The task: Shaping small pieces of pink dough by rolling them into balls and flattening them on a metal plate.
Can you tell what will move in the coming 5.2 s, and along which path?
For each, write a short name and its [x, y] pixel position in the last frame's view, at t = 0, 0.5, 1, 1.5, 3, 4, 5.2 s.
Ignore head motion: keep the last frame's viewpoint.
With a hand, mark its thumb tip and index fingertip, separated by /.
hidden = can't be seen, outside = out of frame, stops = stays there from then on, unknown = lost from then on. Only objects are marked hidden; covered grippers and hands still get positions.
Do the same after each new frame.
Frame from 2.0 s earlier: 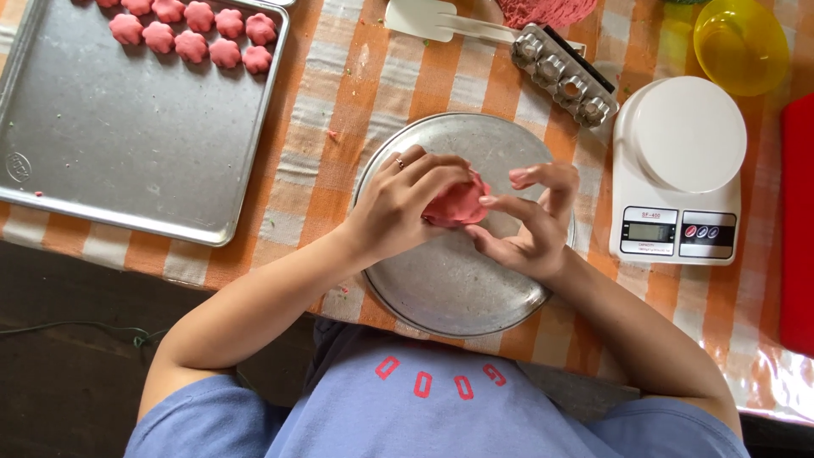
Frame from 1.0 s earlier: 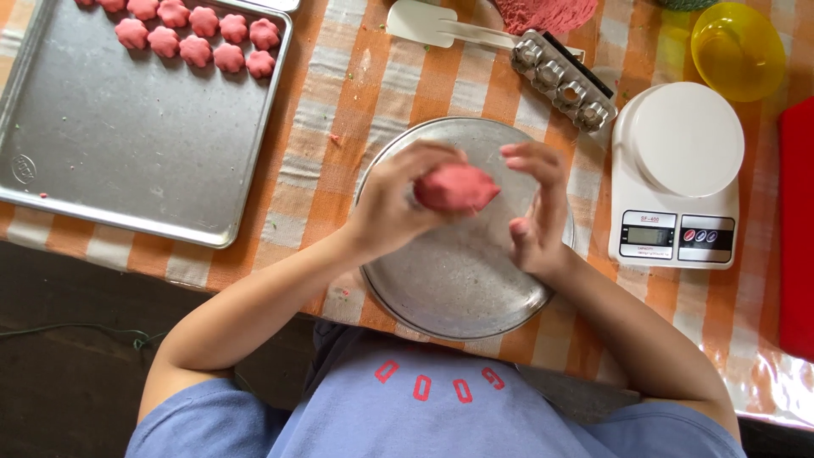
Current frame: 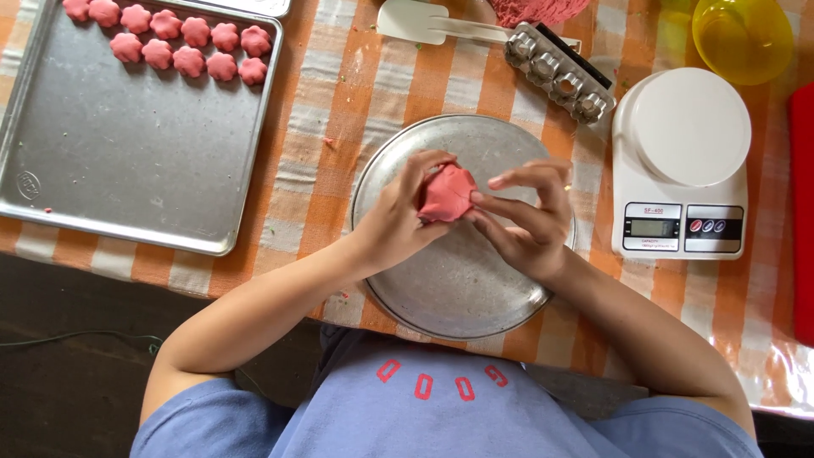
small pink dough ball: [446, 195] [447, 198] [447, 198] [444, 205] [438, 231] [436, 224] [447, 190]
left hand: [447, 220]/[449, 161] [449, 214]/[453, 168] [450, 210]/[452, 168] [443, 210]/[456, 176] [456, 251]/[450, 198] [442, 245]/[451, 191] [465, 222]/[475, 149]
right hand: [467, 213]/[474, 201] [464, 211]/[469, 211] [460, 212]/[473, 213] [476, 235]/[471, 214] [443, 246]/[455, 244] [458, 230]/[457, 223] [470, 215]/[482, 173]

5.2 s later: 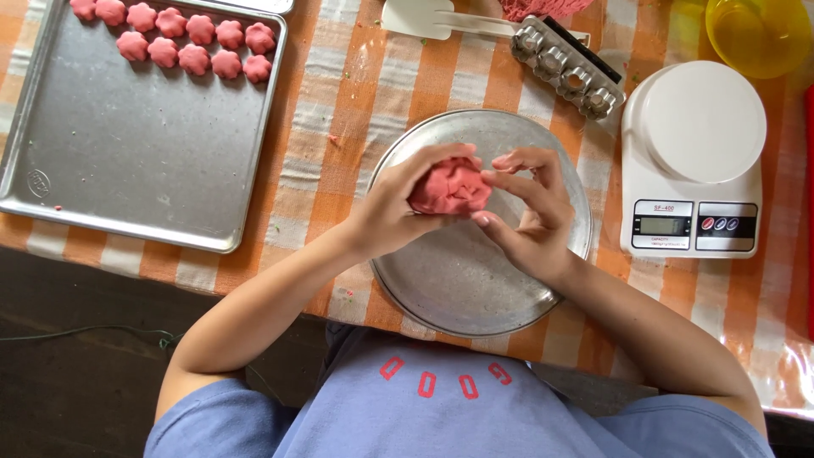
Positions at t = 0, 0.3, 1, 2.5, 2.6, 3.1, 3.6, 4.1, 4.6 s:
small pink dough ball: [450, 187] [448, 193] [458, 201] [452, 207] [454, 208] [462, 194] [448, 184] [448, 194] [460, 194]
left hand: [468, 220]/[478, 145] [469, 218]/[478, 158] [467, 226]/[484, 167] [475, 231]/[474, 180] [472, 232]/[472, 183] [477, 224]/[477, 161] [463, 210]/[469, 159] stops
right hand: [473, 212]/[485, 169] [466, 209]/[472, 202] [458, 232]/[477, 193] [470, 207]/[469, 198] [474, 204]/[472, 194] [497, 231]/[491, 136] [467, 212]/[478, 185] [462, 210]/[465, 200] [452, 244]/[468, 159]

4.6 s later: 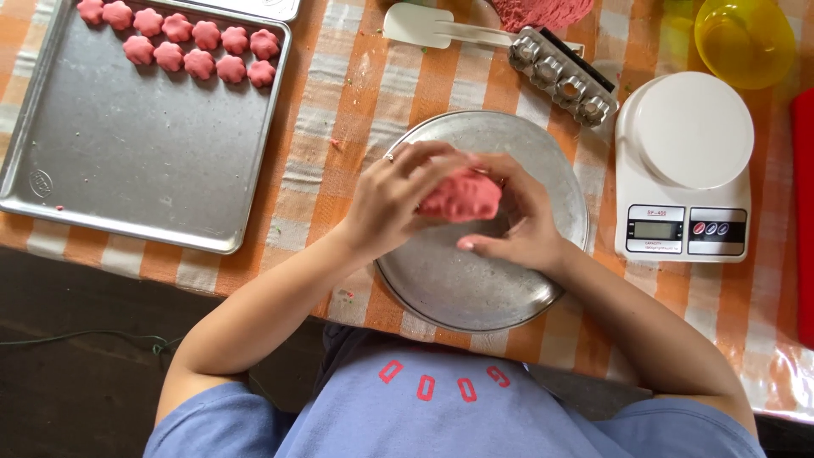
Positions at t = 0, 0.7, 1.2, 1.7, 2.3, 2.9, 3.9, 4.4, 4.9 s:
small pink dough ball: [460, 197] [458, 199] [459, 203] [457, 198] [469, 196] [491, 216] [531, 214] [481, 249] [532, 216]
round metal plate: [480, 221] [480, 221] [480, 221] [480, 221] [480, 221] [480, 221] [480, 221] [441, 254] [463, 239]
left hand: [466, 216]/[471, 168] [459, 221]/[462, 173] [462, 223]/[468, 178] [465, 219]/[459, 178] [467, 217]/[459, 166] [482, 255]/[474, 172] [467, 239]/[464, 157] [458, 255]/[432, 139] [414, 339]/[459, 217]
right hand: [452, 246]/[468, 164] [458, 218]/[473, 187] [461, 219]/[468, 192] [470, 206]/[464, 190] [473, 214]/[479, 180] [547, 151]/[508, 151] [514, 228]/[522, 190] [460, 246]/[456, 226] [507, 236]/[512, 186]

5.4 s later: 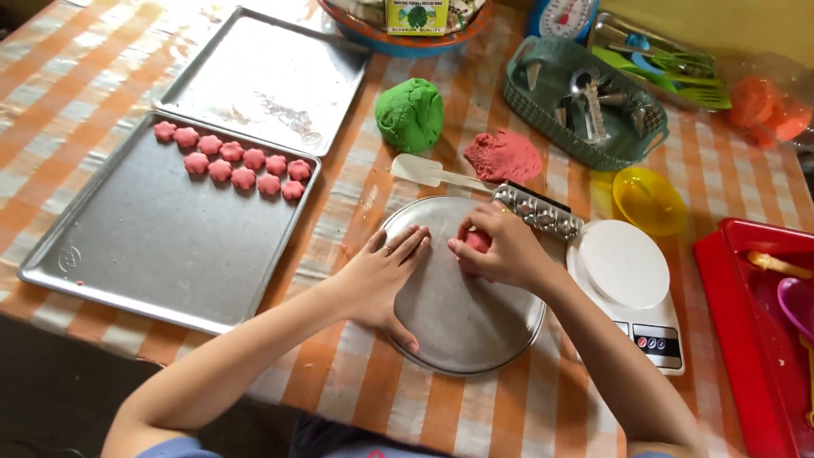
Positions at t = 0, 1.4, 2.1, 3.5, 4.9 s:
small pink dough ball: [476, 248] hidden [466, 270] [430, 262] hidden
right hand: [451, 246]/[461, 241] [412, 264]/[415, 257] [449, 274]/[454, 255] [418, 269]/[413, 242] [447, 307]/[441, 301]

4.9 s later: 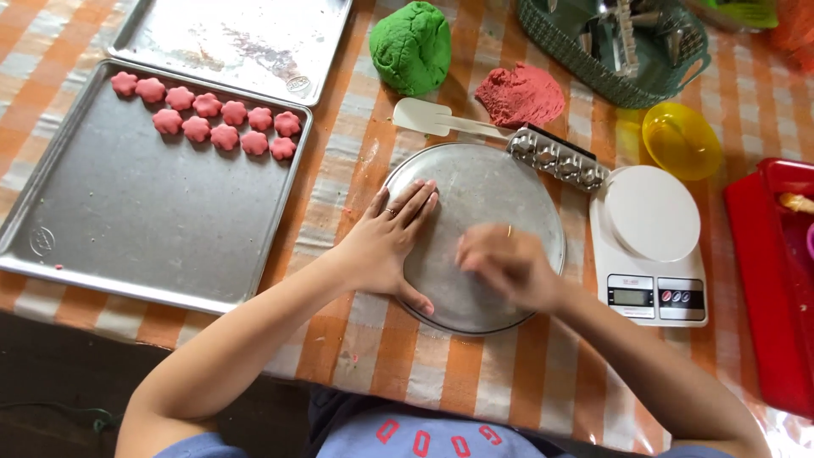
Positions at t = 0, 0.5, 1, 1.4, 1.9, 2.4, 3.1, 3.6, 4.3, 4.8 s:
small pink dough ball: hidden [471, 255] [463, 252] [440, 231] [493, 248] [474, 273] [487, 225] [479, 243] hidden hidden
right hand: [466, 274]/[459, 268] [468, 276]/[456, 257] [447, 261]/[432, 233] [424, 242]/[417, 216] [471, 272]/[479, 231] [451, 286]/[450, 278] [472, 214]/[463, 223] [463, 260]/[455, 231] [435, 243]/[440, 235] [427, 214]/[438, 211]

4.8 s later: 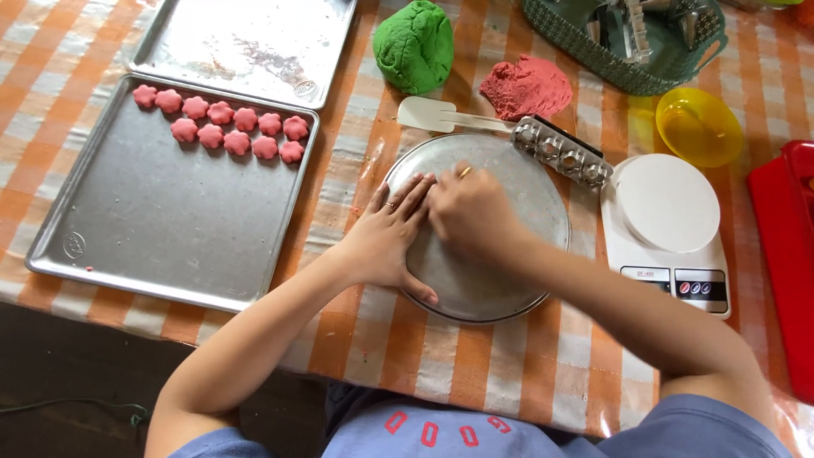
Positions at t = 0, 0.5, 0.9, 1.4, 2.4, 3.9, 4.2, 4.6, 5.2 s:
small pink dough ball: hidden [472, 205] [475, 210] [469, 216] [466, 213] [472, 210] [488, 206] [478, 221] [481, 214]
right hand: [434, 210]/[445, 207] [450, 182]/[452, 195] [457, 233]/[452, 194] [454, 200]/[445, 190] [444, 201]/[439, 208] [453, 201]/[461, 196] [463, 206]/[463, 195] [457, 226]/[454, 214] [454, 195]/[462, 201]

